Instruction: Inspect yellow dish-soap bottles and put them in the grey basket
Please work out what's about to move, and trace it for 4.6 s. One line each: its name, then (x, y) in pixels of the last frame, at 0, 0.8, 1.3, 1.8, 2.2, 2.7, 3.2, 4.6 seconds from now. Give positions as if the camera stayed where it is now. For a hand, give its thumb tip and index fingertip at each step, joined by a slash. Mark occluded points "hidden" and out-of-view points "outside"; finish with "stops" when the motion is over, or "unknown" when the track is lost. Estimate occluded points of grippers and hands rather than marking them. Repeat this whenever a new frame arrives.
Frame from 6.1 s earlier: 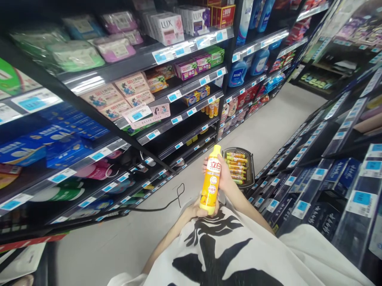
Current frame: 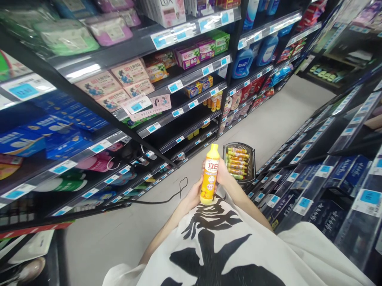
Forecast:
left hand: (204, 174)/(215, 179) (204, 174)/(211, 176) (210, 184)/(208, 177) (213, 184)/(211, 177) (214, 184)/(212, 177) (212, 192)/(210, 179) (214, 189)/(209, 177) (207, 182)/(207, 179)
right hand: (214, 151)/(207, 161) (217, 151)/(208, 159) (203, 159)/(204, 160) (208, 155)/(207, 160) (207, 155)/(206, 161) (198, 166)/(202, 161) (200, 162)/(203, 161) (208, 157)/(205, 161)

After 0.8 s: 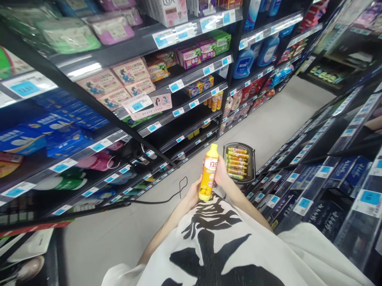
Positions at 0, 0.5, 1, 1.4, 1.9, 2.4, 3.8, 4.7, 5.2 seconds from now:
left hand: (204, 174)/(212, 176) (211, 184)/(209, 177) (213, 183)/(211, 177) (214, 184)/(212, 176) (213, 192)/(211, 179) (214, 188)/(209, 177) (208, 182)/(207, 179) (206, 179)/(207, 179) (206, 179)/(206, 180)
right hand: (217, 151)/(208, 158) (204, 158)/(204, 159) (209, 155)/(207, 160) (208, 155)/(206, 160) (199, 166)/(203, 161) (201, 162)/(204, 160) (209, 157)/(205, 160) stops

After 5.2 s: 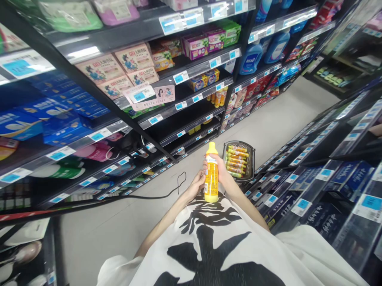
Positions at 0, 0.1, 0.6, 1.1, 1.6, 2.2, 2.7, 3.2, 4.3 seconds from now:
right hand: (211, 153)/(207, 158) (211, 153)/(207, 158) (211, 153)/(209, 159) (211, 154)/(207, 159) (211, 157)/(206, 159) (206, 159)/(205, 157) (201, 161)/(203, 158) stops

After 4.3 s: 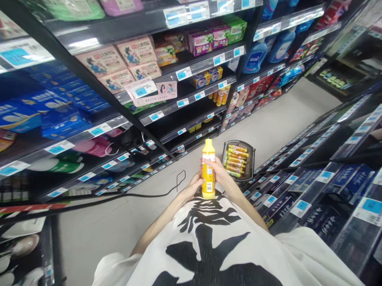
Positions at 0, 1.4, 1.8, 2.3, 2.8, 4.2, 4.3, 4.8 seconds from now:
left hand: (207, 180)/(209, 170) (207, 181)/(212, 171) (208, 181)/(211, 171) (209, 178)/(210, 171) (209, 176)/(205, 173) (208, 174)/(208, 175) (205, 172)/(205, 173) (200, 168)/(200, 167)
right hand: (202, 161)/(205, 156) (203, 160)/(206, 157) (204, 159)/(207, 157) (204, 159)/(208, 156) (209, 160)/(210, 159) (222, 151)/(211, 156) (222, 151)/(210, 155) (223, 150)/(214, 156)

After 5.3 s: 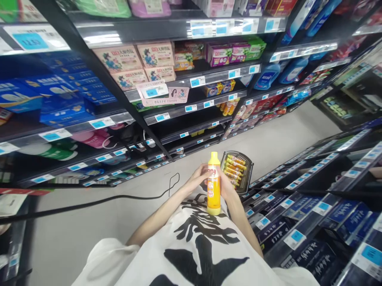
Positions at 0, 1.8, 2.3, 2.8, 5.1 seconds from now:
yellow dish-soap bottle: (214, 184) (264, 158) (255, 130) (243, 111) (214, 97)
left hand: (212, 171)/(212, 166) (265, 164)/(265, 155) (250, 138)/(245, 134) (237, 122)/(232, 118) (214, 105)/(209, 102)
right hand: (216, 166)/(210, 169) (250, 167)/(251, 163) (261, 160)/(266, 154) (261, 157)/(254, 159) (218, 178)/(220, 182)

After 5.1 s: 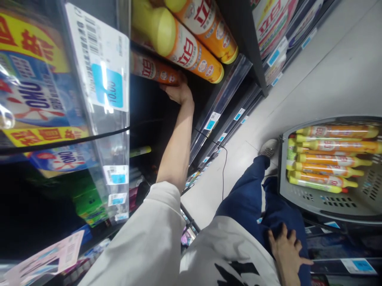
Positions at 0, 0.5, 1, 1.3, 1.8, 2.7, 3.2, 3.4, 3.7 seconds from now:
yellow dish-soap bottle: (149, 68) (159, 71) (159, 71) (159, 71) (159, 71) hidden hidden hidden hidden
left hand: (180, 71)/(169, 72) (190, 97)/(169, 92) (285, 234)/(285, 227) (254, 211)/(251, 193) (253, 211)/(255, 190) (263, 197)/(266, 180) stops
right hand: (273, 227)/(282, 224) (274, 228)/(282, 224) (277, 231)/(280, 222) (275, 224)/(285, 218) (280, 217)/(296, 217) (358, 180)/outside unknown

